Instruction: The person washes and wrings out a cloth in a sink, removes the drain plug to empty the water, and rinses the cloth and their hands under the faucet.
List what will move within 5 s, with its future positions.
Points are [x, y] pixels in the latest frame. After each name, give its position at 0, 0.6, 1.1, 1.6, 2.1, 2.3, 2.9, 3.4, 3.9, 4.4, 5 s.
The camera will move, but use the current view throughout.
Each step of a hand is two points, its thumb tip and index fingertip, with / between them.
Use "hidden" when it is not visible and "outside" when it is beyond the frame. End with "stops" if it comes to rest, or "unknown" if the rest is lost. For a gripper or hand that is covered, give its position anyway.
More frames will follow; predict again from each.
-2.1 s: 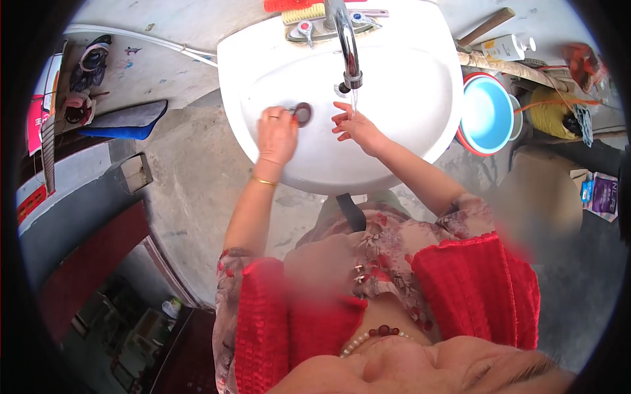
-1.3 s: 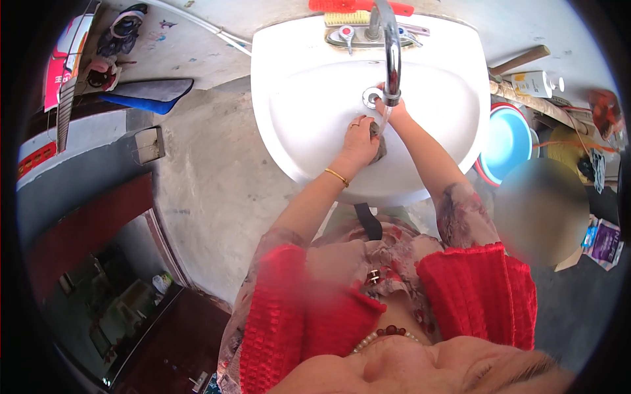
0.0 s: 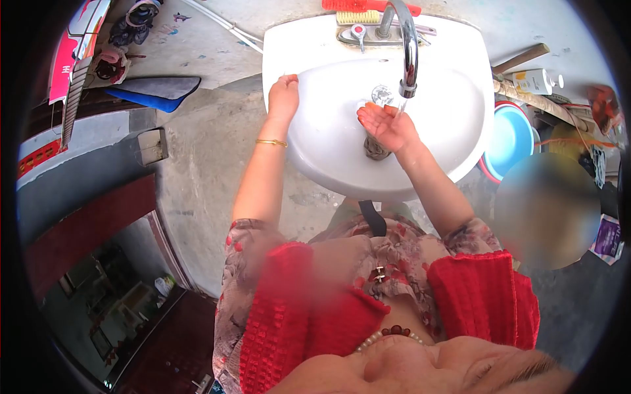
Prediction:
grey cloth: [376, 148] [376, 148] [372, 136] [379, 144] [388, 138] [386, 137] [401, 134] [380, 113] [378, 113] [384, 107] [377, 117]
left hand: [291, 81]/[294, 78] [376, 106]/[386, 106] [364, 131]/[359, 114] [371, 142]/[368, 125] [328, 140]/[327, 128] [369, 137]/[368, 120] [364, 133]/[368, 124] [276, 106]/[281, 95] [262, 103]/[270, 101] [340, 121]/[338, 111] [359, 116]/[359, 114]
right hand: [385, 107]/[367, 107] [384, 106]/[375, 100] [379, 137]/[382, 123] [383, 143]/[383, 133] [402, 137]/[399, 131] [401, 137]/[395, 131] [418, 121]/[410, 114] [457, 116]/[456, 112] [469, 107]/[461, 104] [425, 106]/[424, 87] [398, 125]/[391, 112]

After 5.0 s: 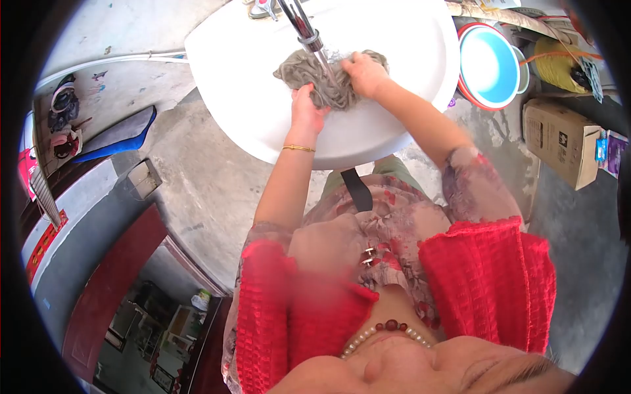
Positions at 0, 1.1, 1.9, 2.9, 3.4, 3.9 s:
grey cloth: [327, 79] [338, 79] [346, 77] [330, 92] [328, 76] [341, 78]
left hand: [308, 85]/[310, 81] [305, 72]/[314, 68] [304, 82]/[318, 81] [306, 83]/[318, 77] [294, 84]/[308, 80] [295, 85]/[306, 80]
right hand: [356, 79]/[345, 68] [355, 54]/[359, 50] [305, 114]/[306, 114] [324, 57]/[330, 59] [312, 90]/[306, 85] [297, 91]/[298, 85]

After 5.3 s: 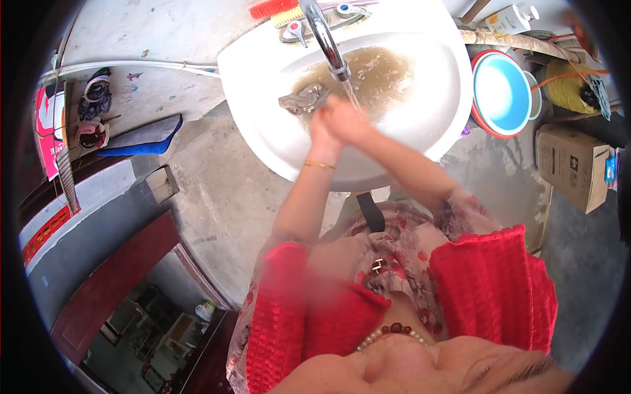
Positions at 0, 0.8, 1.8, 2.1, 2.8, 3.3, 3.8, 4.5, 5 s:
grey cloth: [308, 99] [322, 100] [348, 115] [339, 112] [351, 111] [338, 113] [333, 117] [321, 122] [353, 112]
left hand: [321, 110]/[333, 105] [324, 99]/[339, 95] [333, 106]/[343, 100] [323, 112]/[337, 113] [327, 105]/[337, 98] [320, 113]/[328, 106] [321, 120]/[319, 112] [308, 107]/[328, 104] [341, 113]/[355, 109]
right hand: [324, 108]/[330, 107] [328, 121]/[323, 111] [355, 93]/[356, 87] [352, 111]/[355, 95] [368, 74]/[371, 63] [357, 59]/[361, 37] [347, 122]/[335, 102] [324, 156]/[311, 141] [349, 89]/[335, 90]

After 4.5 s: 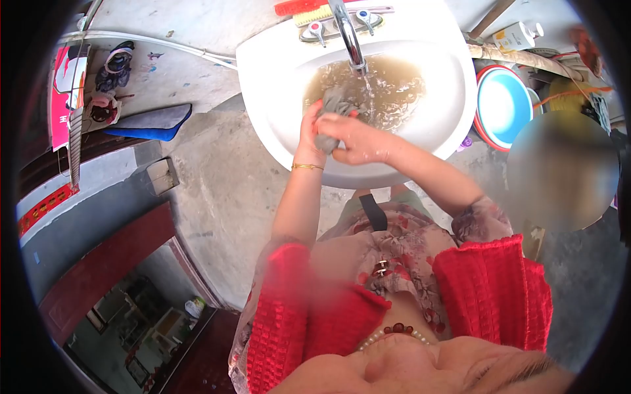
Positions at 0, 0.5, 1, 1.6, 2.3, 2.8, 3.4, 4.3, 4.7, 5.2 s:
grey cloth: [333, 118] [365, 111] [336, 117] [307, 100] [278, 86] [261, 71] stops
round metal drain plug: hidden hidden hidden hidden hidden hidden hidden [351, 94] [359, 83] [373, 87]
left hand: [321, 104]/[341, 103] [354, 111]/[367, 109] [321, 86]/[331, 88] [364, 110]/[359, 113] [288, 96]/[265, 80] [269, 76]/[243, 75] stops
right hand: [335, 149]/[324, 133] [363, 89]/[349, 89] [338, 105]/[333, 97] [349, 106]/[337, 106] [364, 88]/[365, 76] [341, 79]/[354, 67] [337, 143]/[324, 128] [364, 93]/[360, 76] [358, 87]/[360, 73] [374, 76]/[375, 76]

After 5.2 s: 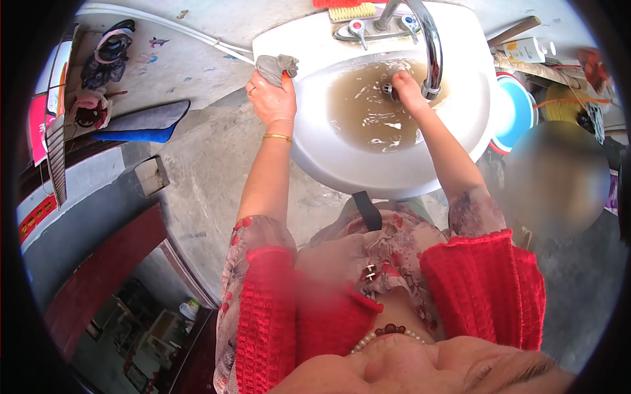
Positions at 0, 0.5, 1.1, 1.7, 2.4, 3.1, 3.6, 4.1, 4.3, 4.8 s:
round metal drain plug: [390, 92] [392, 96] [398, 103] [404, 110] [379, 128] [346, 100] [397, 84] [446, 73] [433, 114] [382, 94]
right hand: [393, 81]/[392, 80] [393, 95]/[396, 93] [368, 73]/[361, 67] [406, 101]/[403, 99] [374, 120]/[369, 119] [344, 101]/[340, 92] [407, 100]/[406, 86] [444, 68]/[442, 60] [430, 110]/[426, 108] [382, 93]/[379, 87]

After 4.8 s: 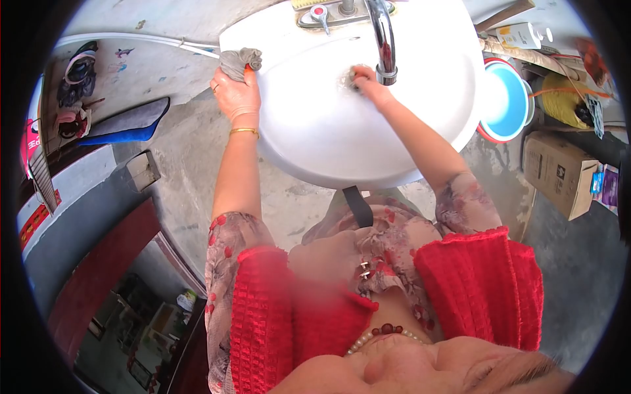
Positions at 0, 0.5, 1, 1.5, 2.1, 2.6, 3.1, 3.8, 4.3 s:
grey cloth: [240, 63] [240, 62] [239, 64] [240, 64] [238, 64] [237, 65] [237, 64] [262, 84] [361, 142]
round metal drain plug: [354, 80] [348, 82] [355, 84] [365, 92] [356, 68] [355, 76] stops
tap handle with blue cap: hidden hidden hidden hidden hidden hidden [387, 5] [374, 6] [374, 6]
left hand: [250, 67]/[218, 70] [249, 69]/[220, 70] [250, 68]/[220, 69] [249, 69]/[218, 70] [249, 69]/[217, 70] [248, 70]/[217, 72] [248, 69]/[217, 71] [271, 93]/[244, 84] [361, 156]/[351, 136]
right hand: [355, 79]/[353, 72] [348, 79]/[343, 72] [355, 83]/[352, 79] [365, 90]/[358, 87] [354, 72]/[357, 62] [391, 44]/[399, 29] [392, 15]/outside [405, 100]/[403, 87] [363, 134]/[361, 123]

